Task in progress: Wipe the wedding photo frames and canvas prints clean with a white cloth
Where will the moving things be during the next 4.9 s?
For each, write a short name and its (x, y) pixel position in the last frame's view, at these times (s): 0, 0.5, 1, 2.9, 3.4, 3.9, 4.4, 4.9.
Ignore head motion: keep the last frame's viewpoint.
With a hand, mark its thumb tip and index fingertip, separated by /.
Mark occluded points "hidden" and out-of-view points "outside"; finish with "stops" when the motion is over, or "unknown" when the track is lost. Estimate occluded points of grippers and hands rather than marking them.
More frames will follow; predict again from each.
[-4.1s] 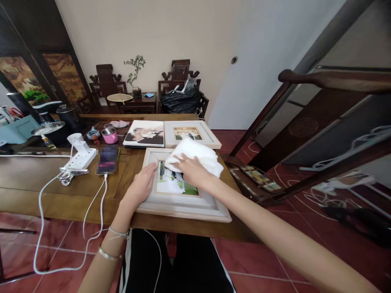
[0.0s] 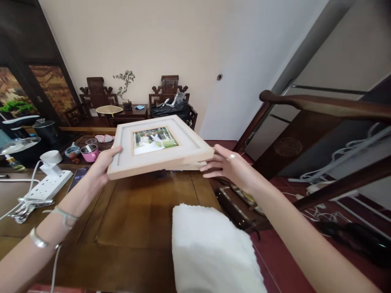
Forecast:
white fluffy cloth: (213, 252) (213, 252) (213, 252) (222, 229) (289, 222) (249, 196) (202, 210) (203, 192)
light wooden frame with garden wedding photo: (155, 142) (179, 142) (177, 147) (174, 149) stops
white close-up print of bride and groom: (128, 151) (128, 151) (128, 151) (99, 154) (146, 232) (160, 220) (161, 215) (161, 215)
left hand: (123, 151)/(129, 149) (155, 145)/(151, 150) (154, 148)/(149, 149) (76, 148)/(71, 155) (131, 192)/(125, 194) (154, 189)/(147, 188) (150, 184)/(148, 182) (138, 214)/(137, 199)
right hand: (216, 144)/(206, 150) (207, 148)/(208, 154) (203, 155)/(205, 159) (229, 264)/(216, 257) (280, 230)/(298, 201) (266, 235)/(251, 237) (211, 233)/(182, 226) (216, 222)/(188, 206)

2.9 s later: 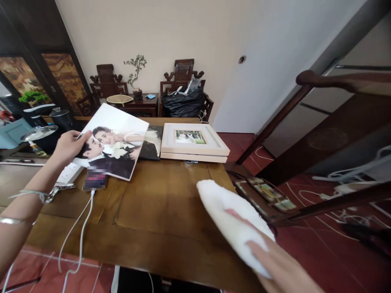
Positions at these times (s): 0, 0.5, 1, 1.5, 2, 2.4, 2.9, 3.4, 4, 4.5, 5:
white fluffy cloth: (237, 221) (322, 219) (271, 190) (216, 201) (218, 184) (216, 176) (224, 217) (209, 173) (215, 201) (220, 208) (206, 182)
white close-up print of bride and groom: (113, 142) (165, 219) (175, 208) (177, 203) stops
left hand: (91, 135)/(87, 142) (149, 179)/(142, 181) (169, 177)/(161, 177) (164, 172)/(162, 171) (153, 201)/(151, 186) (152, 200)/(153, 184) (153, 204)/(155, 187) (153, 203)/(155, 186) (150, 200)/(155, 189) stops
right hand: (251, 256)/(237, 247) (323, 227)/(352, 197) (297, 231)/(279, 231) (230, 224)/(198, 215) (237, 214)/(205, 197) (214, 195)/(195, 179) (242, 267)/(200, 245) (219, 196)/(193, 183) (234, 240)/(196, 222) (236, 254)/(201, 240) (216, 212)/(188, 202)

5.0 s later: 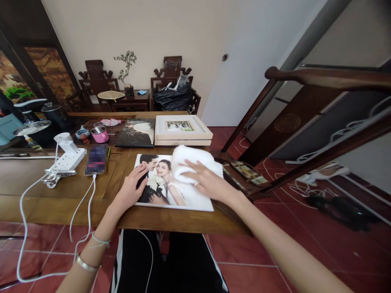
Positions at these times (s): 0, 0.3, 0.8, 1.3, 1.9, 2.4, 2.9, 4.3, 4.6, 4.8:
white fluffy cloth: (195, 166) (195, 165) (195, 181) (189, 170) (186, 160) (190, 196) (177, 155) (184, 198) (199, 174) (179, 169)
right hand: (202, 183)/(180, 178) (200, 184)/(178, 178) (204, 203)/(178, 197) (198, 192)/(174, 187) (175, 171)/(163, 163) (190, 220)/(165, 215) (171, 167)/(156, 164) (187, 223)/(163, 220) (195, 193)/(178, 184) (167, 186)/(155, 178)

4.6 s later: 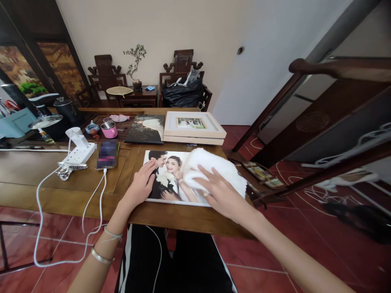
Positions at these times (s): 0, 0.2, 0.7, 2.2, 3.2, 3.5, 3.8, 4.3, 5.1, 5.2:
white fluffy cloth: (213, 173) (190, 167) (199, 194) (219, 204) (215, 188) (207, 172) (202, 154) (213, 201) (217, 184) (223, 212)
left hand: (154, 175)/(160, 165) (152, 169)/(155, 158) (157, 173)/(161, 163) stops
right hand: (207, 192)/(189, 183) (177, 183)/(164, 174) (204, 217)/(181, 213) (230, 232)/(211, 233) (216, 210)/(207, 211) (208, 192)/(197, 191) (194, 157)/(187, 155) (218, 225)/(196, 221) (202, 205)/(187, 192) (212, 238)/(187, 218)

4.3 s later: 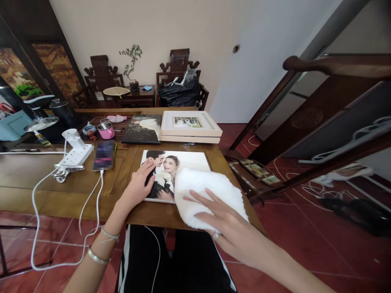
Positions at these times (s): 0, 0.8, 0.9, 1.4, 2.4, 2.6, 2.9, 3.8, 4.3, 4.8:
white fluffy cloth: (209, 199) (213, 182) (219, 210) (205, 157) (196, 155) (190, 165) (207, 207) (196, 203) (186, 163) (198, 196)
left hand: (155, 176)/(158, 164) (154, 175)/(158, 163) (155, 175)/(158, 163) (155, 176)/(158, 164) (155, 175)/(158, 164) (153, 175)/(158, 164) (153, 175)/(158, 164) (150, 174)/(157, 163) (148, 170)/(152, 158) (153, 174)/(156, 162)
right hand: (214, 223)/(193, 219) (198, 204)/(184, 191) (209, 236)/(185, 217) (187, 159)/(180, 153) (175, 162)/(171, 153) (169, 180)/(163, 169) (195, 236)/(172, 216) (185, 230)/(165, 216) (168, 175)/(160, 165) (191, 223)/(170, 212)

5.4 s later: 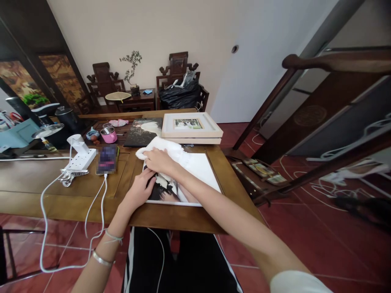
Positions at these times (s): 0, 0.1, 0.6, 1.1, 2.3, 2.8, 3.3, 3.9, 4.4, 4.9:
white fluffy cloth: (161, 151) (166, 151) (217, 177) (209, 164) (206, 156) (212, 196) (201, 159) (200, 178) (197, 173) (194, 169)
right hand: (150, 159)/(144, 157) (156, 159)/(151, 158) (205, 189)/(191, 180) (196, 173)/(187, 167) (190, 163)/(183, 157) (200, 221)/(184, 209) (184, 166)/(178, 161) (183, 193)/(171, 181) (180, 190)/(170, 180) (179, 182)/(169, 174)

